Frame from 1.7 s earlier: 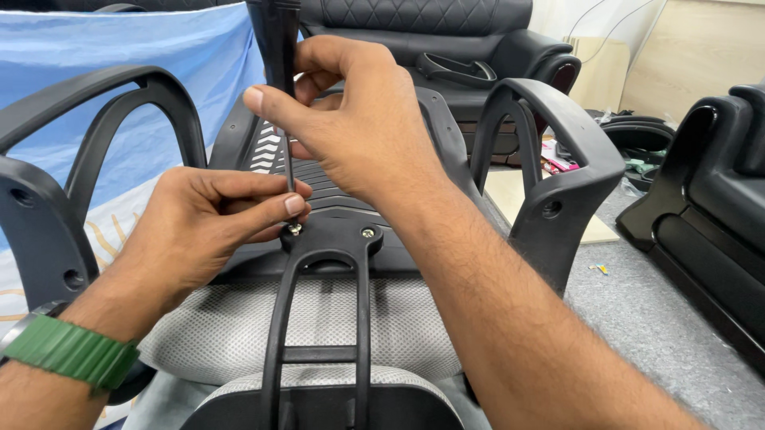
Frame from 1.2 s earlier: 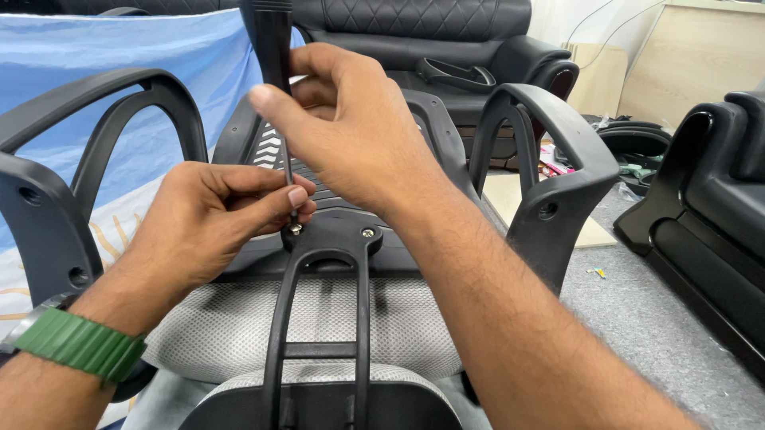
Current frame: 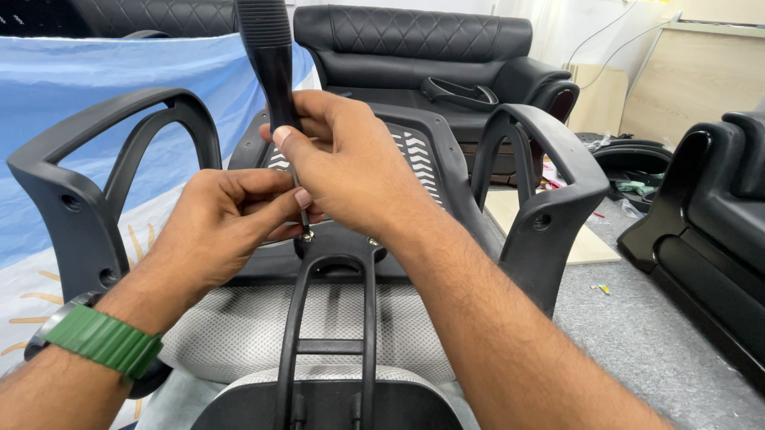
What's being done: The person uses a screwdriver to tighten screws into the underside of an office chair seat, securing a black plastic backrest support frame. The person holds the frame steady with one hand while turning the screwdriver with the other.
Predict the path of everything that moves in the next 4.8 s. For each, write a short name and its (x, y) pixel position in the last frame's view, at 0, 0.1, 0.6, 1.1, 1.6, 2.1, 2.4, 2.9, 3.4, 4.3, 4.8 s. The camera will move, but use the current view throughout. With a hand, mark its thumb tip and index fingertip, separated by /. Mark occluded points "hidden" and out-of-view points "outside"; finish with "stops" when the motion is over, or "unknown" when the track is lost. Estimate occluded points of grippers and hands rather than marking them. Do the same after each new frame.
black-handled screwdriver: (282, 110) (282, 112) (292, 110) (308, 110) (300, 102) (303, 107) (312, 113) (296, 113) (299, 109) (288, 114) (302, 105)
left hand: (302, 196)/(315, 190) (303, 197)/(312, 194) (311, 198)/(320, 199) (313, 213)/(317, 197) (313, 209)/(302, 201) (308, 212)/(309, 200) (313, 213)/(305, 208) (317, 218)/(298, 214) (304, 203)/(313, 199) (305, 213)/(318, 202) (313, 213)/(308, 206)
right hand: (278, 132)/(277, 112) (264, 126)/(289, 90) (272, 126)/(276, 81) (285, 121)/(293, 66) (288, 110)/(306, 83) (275, 109)/(292, 102) (278, 118)/(300, 114) (276, 128)/(288, 94) (289, 128)/(301, 84) (266, 136)/(292, 108) (278, 118)/(311, 121)

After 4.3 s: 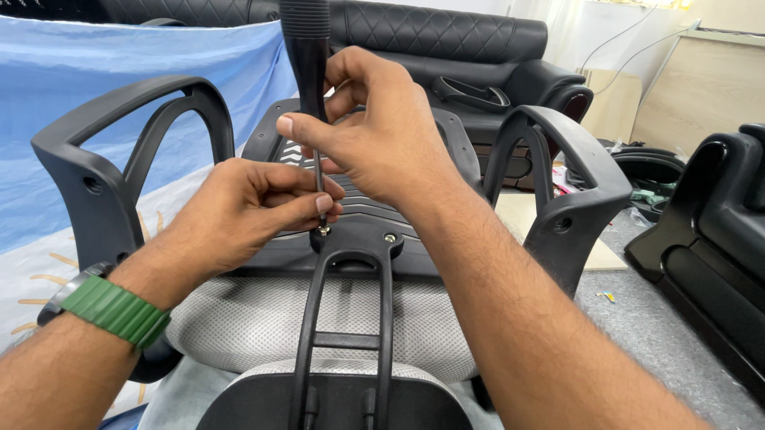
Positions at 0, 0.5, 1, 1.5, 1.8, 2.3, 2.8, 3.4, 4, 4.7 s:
black-handled screwdriver: (312, 103) (326, 94) (309, 98) (318, 95) (326, 96) (327, 91) (305, 94) (314, 93) (313, 92) (323, 93)
left hand: (324, 202)/(336, 193) (331, 203)/(326, 197) (330, 205)/(331, 199) (334, 211)/(333, 199) (332, 209)/(333, 199) (322, 195)/(329, 181) (321, 186)/(328, 177) (325, 181)/(333, 176) (322, 183)/(320, 182) (329, 190)/(316, 188)
right hand: (290, 123)/(316, 97) (303, 106)/(333, 111) (308, 106)/(302, 49) (318, 103)/(320, 57) (293, 115)/(322, 98) (305, 97)/(323, 64) (312, 117)/(314, 64) (305, 115)/(312, 49) (315, 100)/(310, 74) (312, 112)/(304, 85)

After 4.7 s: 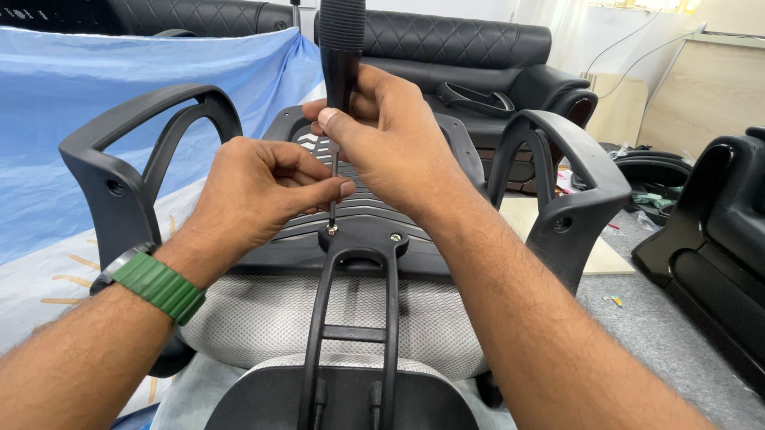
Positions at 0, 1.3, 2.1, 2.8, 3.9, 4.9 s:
left hand: (343, 190)/(330, 188) (343, 177)/(353, 185) (341, 193)/(337, 191) (338, 197)/(339, 196) (338, 218)/(334, 206) (332, 230)/(343, 221)
right hand: (329, 115)/(320, 90) (302, 118)/(346, 108) (324, 107)/(338, 88) (318, 111)/(322, 61) (305, 115)/(320, 70) (319, 110)/(331, 64)

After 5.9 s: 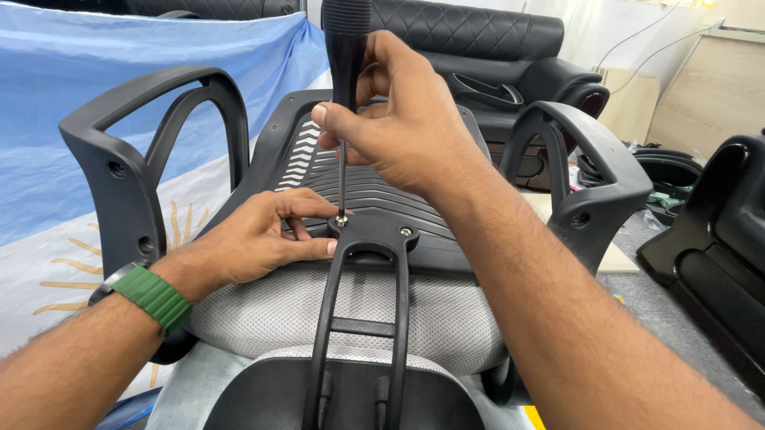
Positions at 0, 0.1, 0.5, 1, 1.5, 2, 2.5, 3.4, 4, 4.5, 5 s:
black-handled screwdriver: (344, 93) (344, 93) (365, 91) (371, 93) (368, 89) (356, 86) (362, 98) (372, 102) (355, 101) (358, 103) (350, 99)
left hand: (337, 252)/(343, 213) (338, 252)/(342, 218) (280, 212)/(282, 245) (321, 218)/(350, 246) (331, 224)/(348, 233) (332, 223)/(347, 240) (328, 228)/(344, 248) stops
right hand: (327, 109)/(342, 67) (321, 107)/(341, 63) (314, 107)/(357, 73) (356, 43)/(356, 65) (373, 62)/outside (341, 48)/outside (367, 1)/outside (363, 9)/outside outside outside outside

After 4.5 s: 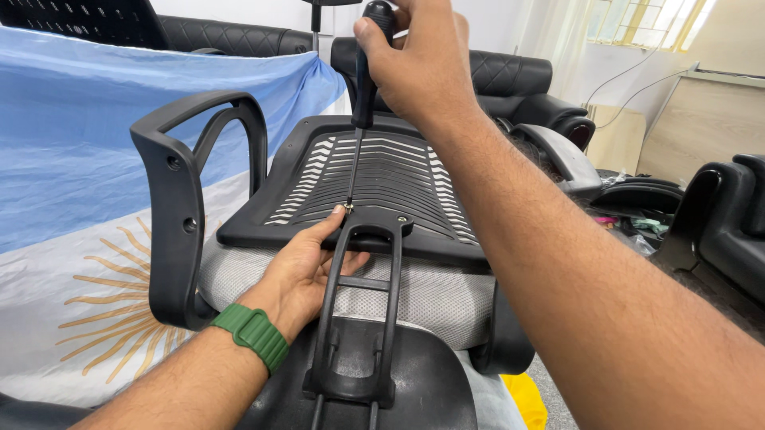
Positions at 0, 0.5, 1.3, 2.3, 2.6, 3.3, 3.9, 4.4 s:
black-handled screwdriver: (365, 105) (358, 101) (365, 103) (362, 104) (367, 103) (376, 107) (384, 106) (370, 105)
left hand: (340, 208)/(353, 227) (339, 206)/(351, 226) (339, 206)/(354, 228) (336, 206)/(353, 232) (336, 204)/(353, 229) (335, 206)/(352, 230) (336, 206)/(351, 233) (360, 208)/(372, 221)
right hand: (363, 20)/outside (372, 23)/outside (359, 26)/(371, 7) (353, 46)/outside (362, 41)/outside (355, 42)/outside (371, 39)/(412, 11) (358, 36)/(400, 17)

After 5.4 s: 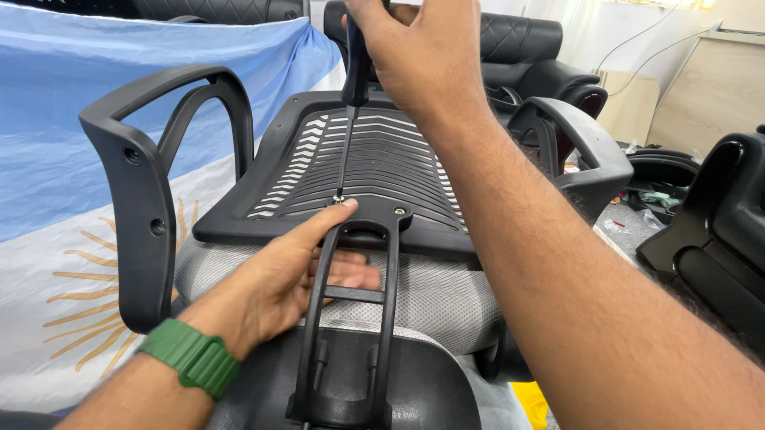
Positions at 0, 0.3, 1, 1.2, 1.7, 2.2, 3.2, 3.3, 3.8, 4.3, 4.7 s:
black-handled screwdriver: (356, 86) (356, 86) (379, 77) (404, 56) (468, 89) (476, 105) (457, 105) (458, 104) (451, 105) (441, 106) (443, 104)
metal screw: (338, 198) (338, 199) (304, 217) (294, 222) (271, 234) hidden hidden hidden hidden hidden hidden
left hand: (348, 207)/(355, 257) (338, 206)/(323, 180) (350, 193)/(329, 191) (358, 171)/(333, 170) (258, 212)/(273, 212) (322, 205)/(337, 259) (362, 197)/(339, 239) (369, 201)/(336, 238) (367, 202)/(336, 238) (363, 202)/(330, 239) (362, 204)/(329, 239)
right hand: outside (340, 2)/(381, 8) outside outside (491, 0)/outside (495, 17)/outside (477, 28)/outside (472, 24)/outside (460, 26)/outside (455, 35)/outside (457, 33)/outside

